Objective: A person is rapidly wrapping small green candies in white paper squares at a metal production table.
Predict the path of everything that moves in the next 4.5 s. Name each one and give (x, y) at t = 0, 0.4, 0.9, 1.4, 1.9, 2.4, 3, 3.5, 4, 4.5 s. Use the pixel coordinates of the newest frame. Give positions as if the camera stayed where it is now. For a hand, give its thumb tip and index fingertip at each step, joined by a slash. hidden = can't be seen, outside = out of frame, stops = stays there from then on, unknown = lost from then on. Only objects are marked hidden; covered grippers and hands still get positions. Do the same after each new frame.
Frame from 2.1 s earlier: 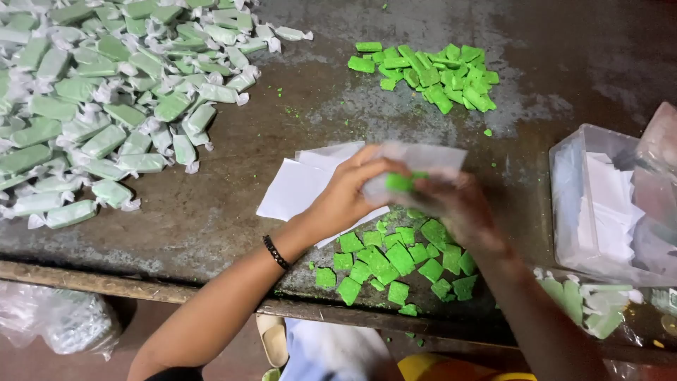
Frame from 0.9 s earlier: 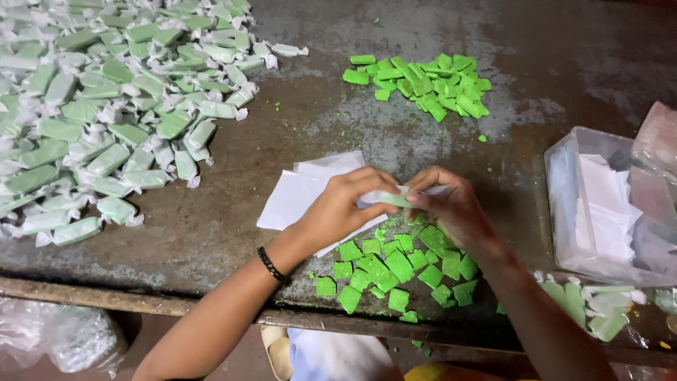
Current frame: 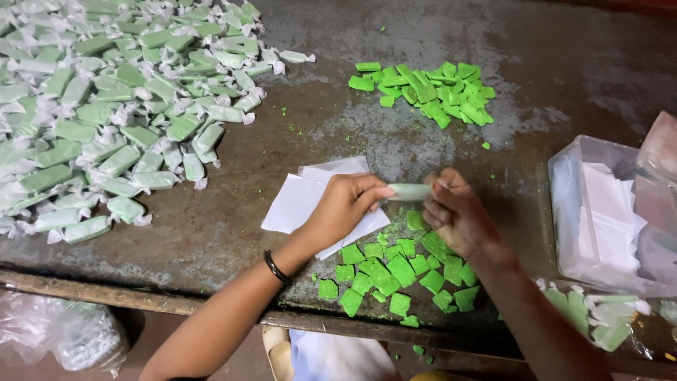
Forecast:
white paper wrapper: hidden hidden (318, 199) (323, 181) (362, 166) (485, 141) (491, 137) (490, 145) (416, 179) (405, 189)
small square green candy: hidden hidden hidden hidden hidden hidden (440, 135) (419, 161) (408, 147) (408, 147)
left hand: (392, 194)/(391, 201) (398, 198)/(394, 213) (291, 176)/(291, 168) (305, 168)/(292, 147) (335, 167)/(354, 158) (428, 120)/(442, 109) (427, 146)/(428, 136) (412, 169)/(417, 141) (415, 206)/(409, 128) (396, 196)/(378, 138)
right hand: (434, 184)/(445, 188) (419, 187)/(424, 191) (437, 179)/(433, 172) (424, 185)/(419, 178) (389, 213)/(438, 151) (510, 145)/(514, 133) (529, 144)/(530, 138) (512, 151)/(508, 147) (414, 188)/(410, 173) (412, 188)/(419, 193)

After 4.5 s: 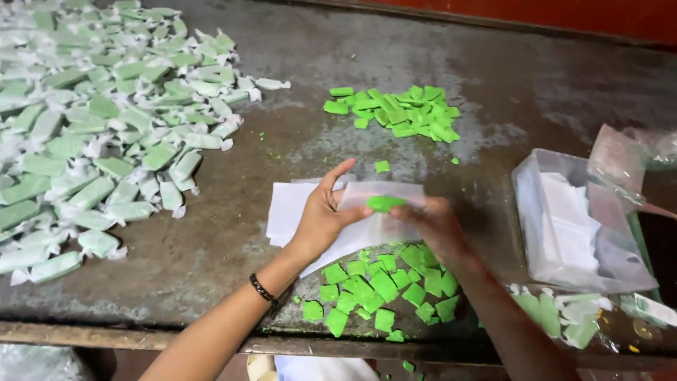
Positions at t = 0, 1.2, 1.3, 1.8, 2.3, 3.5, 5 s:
green candy piece: (385, 203) (385, 211) (384, 209) (384, 212) (376, 209) (392, 223) hidden
left hand: (373, 215)/(353, 161) (378, 213)/(371, 179) (375, 212)/(370, 179) (376, 226)/(376, 223) (371, 208)/(363, 204) (380, 223)/(384, 219) (291, 183)/(268, 158)
right hand: (387, 207)/(394, 211) (382, 216)/(393, 201) (386, 214)/(395, 201) (381, 215)/(387, 200) (369, 237)/(394, 175) (395, 218)/(393, 213) (389, 189)/(384, 163)

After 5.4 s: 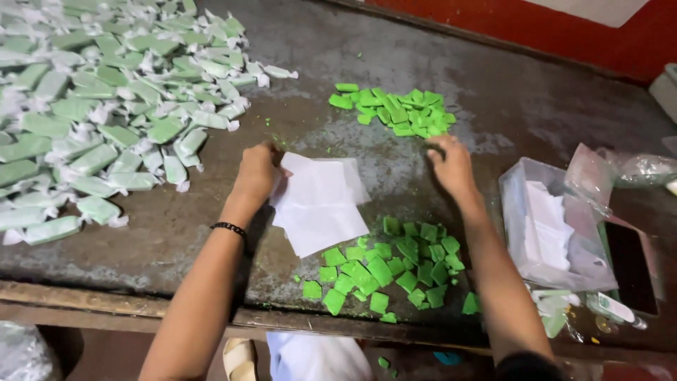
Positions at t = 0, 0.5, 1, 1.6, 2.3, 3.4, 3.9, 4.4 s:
white paper wrapper: (315, 180) (326, 161) (346, 180) (362, 191) (386, 195) (391, 202) (394, 194) (397, 209)
green candy piece: hidden (434, 166) (415, 206) (373, 193) (380, 196) (389, 207) (393, 194) (397, 208)
left hand: (287, 171)/(278, 155) (321, 150)/(312, 151) (339, 167)/(333, 168) (367, 183)/(359, 177) (380, 190)/(369, 168) (385, 203)/(387, 197) (381, 208)/(387, 192) (377, 218)/(381, 223)
right hand: (428, 150)/(425, 140) (437, 175)/(434, 160) (415, 212)/(412, 193) (386, 201)/(383, 199) (388, 201)/(396, 197) (395, 203)/(393, 194) (411, 187)/(407, 184) (395, 197)/(400, 195)

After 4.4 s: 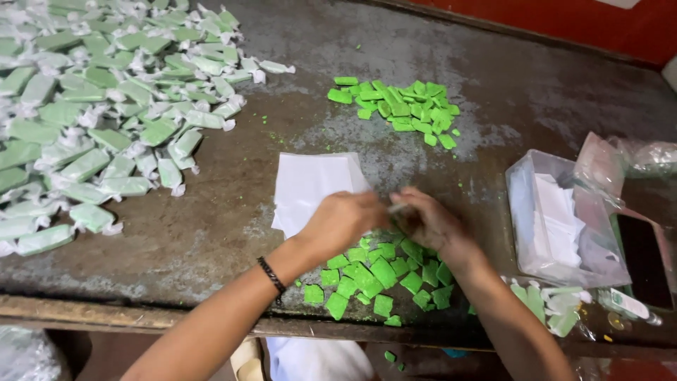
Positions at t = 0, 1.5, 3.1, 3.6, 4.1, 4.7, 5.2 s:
small square green candy: hidden (426, 205) (413, 211) stops
left hand: (376, 220)/(380, 224) (287, 170)/(279, 166) unknown
right hand: (394, 197)/(400, 193) (432, 216)/(430, 198) (433, 202)/(428, 192) (435, 188)/(431, 178) (441, 172)/(435, 167) (426, 130)/(422, 124) (395, 127)/(396, 115)

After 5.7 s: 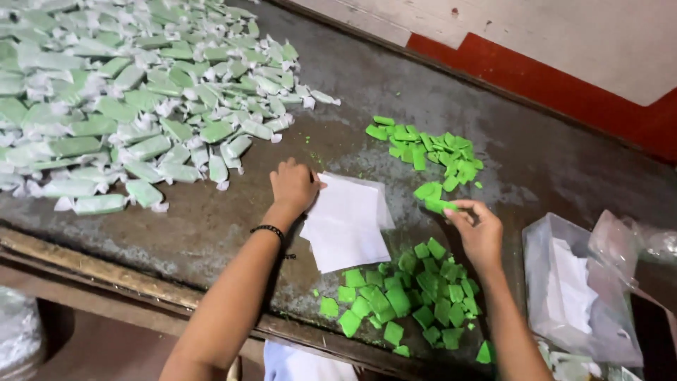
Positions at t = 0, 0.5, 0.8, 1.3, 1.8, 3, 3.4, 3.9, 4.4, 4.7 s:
white paper wrapper: (348, 201) (348, 201) (354, 188) (395, 215) (410, 212) (422, 221) (412, 233) (407, 220) (415, 213) (407, 219)
green candy piece: (440, 206) (438, 208) (434, 213) (411, 221) (408, 216) (410, 229) (406, 236) (398, 222) (410, 221) (407, 223)
left hand: (322, 179)/(308, 178) (319, 184)/(307, 180) (343, 172)/(341, 170) (405, 221)/(395, 187) (398, 213)/(391, 183) (406, 237)/(408, 224) (407, 231)/(400, 224) (396, 211)/(381, 202) (383, 204)/(377, 184) (408, 227)/(373, 164)
right hand: (449, 213)/(455, 201) (448, 217)/(452, 208) (449, 214)/(449, 207) (421, 229)/(428, 217) (425, 224)/(429, 208) (423, 224)/(420, 224) (415, 246)/(438, 196) (426, 225)/(437, 237) (426, 227)/(448, 196) (423, 229)/(451, 189)

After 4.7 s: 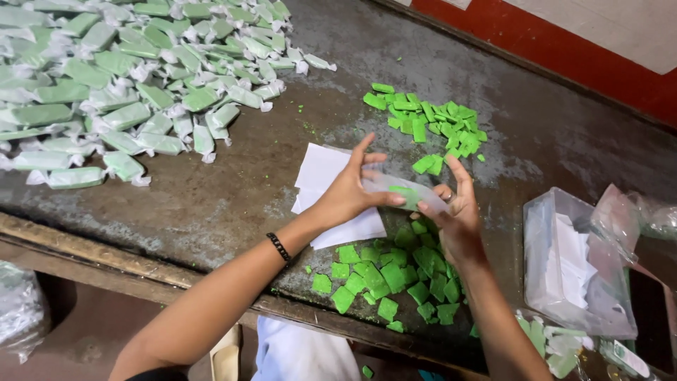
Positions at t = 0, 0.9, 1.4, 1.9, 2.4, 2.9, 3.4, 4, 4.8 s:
white paper wrapper: (404, 193) (409, 203) (415, 203) (419, 192) (418, 213) hidden hidden hidden hidden
green candy piece: (404, 197) (400, 205) (406, 200) (416, 192) (418, 213) hidden hidden hidden hidden
white paper wrapper: hidden (338, 169) (338, 169) (338, 169) (338, 169) (339, 171) (328, 157) (343, 154) (367, 135)
green candy piece: hidden hidden hidden hidden hidden (425, 178) (436, 183) (433, 183) (407, 197)
left hand: (405, 202)/(369, 134) (396, 195)/(404, 188) (395, 205)/(395, 200) (400, 197)/(407, 190) (397, 222)/(393, 218) (315, 162)/(299, 150) (308, 143)/(311, 138) (317, 136)/(311, 138) (326, 128)/(329, 133)
right hand: (421, 203)/(452, 161) (417, 206)/(426, 178) (410, 208)/(416, 199) (441, 188)/(448, 192) (422, 197)/(431, 208) (437, 195)/(425, 170) (436, 195)/(439, 175) (442, 192)/(445, 170) (419, 196)/(419, 190)

